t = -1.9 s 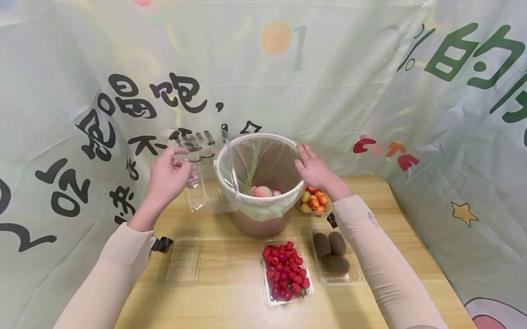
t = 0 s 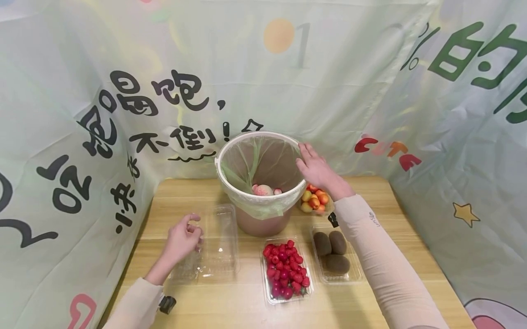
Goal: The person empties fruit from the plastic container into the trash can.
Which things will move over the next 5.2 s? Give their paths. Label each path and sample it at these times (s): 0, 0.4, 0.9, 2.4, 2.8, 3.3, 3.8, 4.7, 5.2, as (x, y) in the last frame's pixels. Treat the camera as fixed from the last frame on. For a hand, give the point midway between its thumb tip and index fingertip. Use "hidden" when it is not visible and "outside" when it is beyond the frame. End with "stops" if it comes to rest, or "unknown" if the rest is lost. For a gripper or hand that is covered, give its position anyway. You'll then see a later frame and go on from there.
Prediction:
empty clear plastic container: (217, 239) (218, 247) (221, 253) (224, 265) (223, 265) (223, 265) (223, 265) (226, 266) (232, 265)
left hand: (203, 225) (205, 234) (207, 240) (212, 241) (211, 243) (221, 238) (237, 236) (250, 243) (265, 246)

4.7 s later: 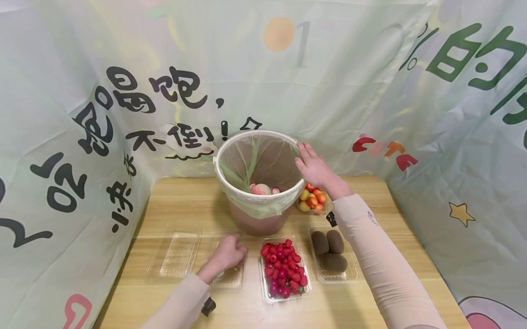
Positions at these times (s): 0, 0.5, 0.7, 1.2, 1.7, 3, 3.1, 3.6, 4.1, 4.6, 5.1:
clear plastic strawberry container: (284, 269) (284, 269) (284, 269) (285, 269) (285, 268) (270, 258) (270, 257) (270, 243) (264, 222) (259, 181) (258, 154)
red strawberries and cherries: (283, 268) (283, 268) (283, 268) (284, 268) (284, 267) (269, 259) (269, 258) (270, 244) (263, 223) (259, 184) (257, 156)
left hand: (248, 242) (264, 245) (266, 247) (266, 251) (270, 255) (253, 241) (253, 238) (252, 222) (244, 202) (239, 171) (234, 143)

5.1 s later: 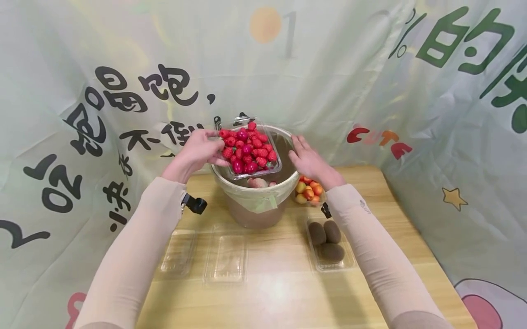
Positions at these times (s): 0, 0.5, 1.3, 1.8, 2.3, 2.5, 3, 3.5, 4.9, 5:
clear plastic strawberry container: (249, 149) (243, 140) (241, 143) (242, 141) (240, 136) (240, 134) (240, 133) (241, 132) (240, 120) (241, 121)
red strawberries and cherries: (249, 151) (243, 142) (242, 144) (243, 145) (243, 147) (243, 147) (243, 145) (241, 145) hidden hidden
left hand: (226, 139) (225, 131) (225, 129) (225, 130) (221, 123) (221, 122) (223, 122) (224, 123) (217, 112) (217, 112)

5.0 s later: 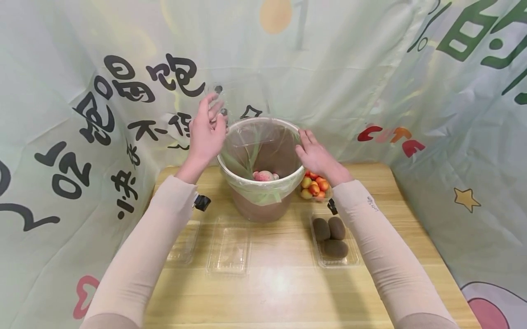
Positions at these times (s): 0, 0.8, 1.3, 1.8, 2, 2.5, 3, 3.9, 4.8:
clear plastic strawberry container: (247, 114) (260, 144) (264, 162) (266, 186) (269, 195) (277, 229) (276, 238) (279, 249) (279, 251)
left hand: (224, 104) (241, 134) (244, 148) (249, 174) (252, 183) (261, 211) (263, 225) (267, 236) (264, 244)

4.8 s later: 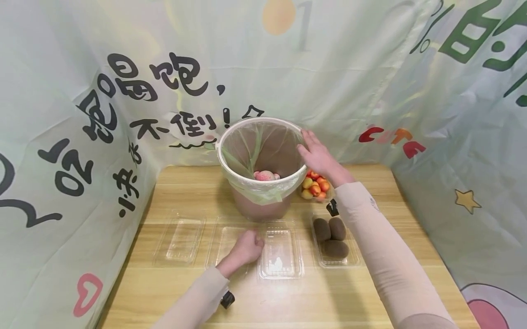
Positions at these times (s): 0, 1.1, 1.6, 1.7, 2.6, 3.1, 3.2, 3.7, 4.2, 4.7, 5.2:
clear plastic container for small apples: (316, 186) (316, 186) (316, 183) (315, 183) (319, 178) (324, 166) (325, 163) (330, 151) (332, 130) (321, 119) (294, 113)
small red and yellow apples: (315, 185) (315, 185) (314, 182) (314, 182) (318, 177) (324, 165) (325, 162) (329, 151) (332, 129) (321, 118) (293, 111)
left hand: (265, 244) (229, 130) (229, 133) stops
right hand: (305, 135) (340, 170) (337, 188) (335, 190) (337, 186) (344, 176) (345, 173) (353, 160) (357, 138) (347, 126) (320, 122)

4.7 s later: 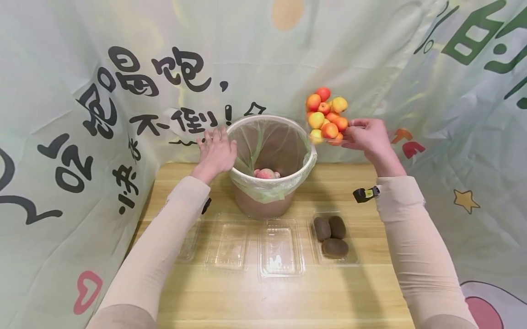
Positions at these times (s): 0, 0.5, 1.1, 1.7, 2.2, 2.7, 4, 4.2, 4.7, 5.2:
clear plastic container for small apples: (328, 118) (300, 111) (282, 108) (277, 105) (277, 104) (279, 100) stops
small red and yellow apples: (327, 117) (299, 109) (280, 110) (278, 109) (278, 107) (279, 119) (277, 116) (278, 116) (273, 138) (267, 167)
right hand: (350, 125) (324, 121) (308, 117) (305, 113) (305, 111) stops

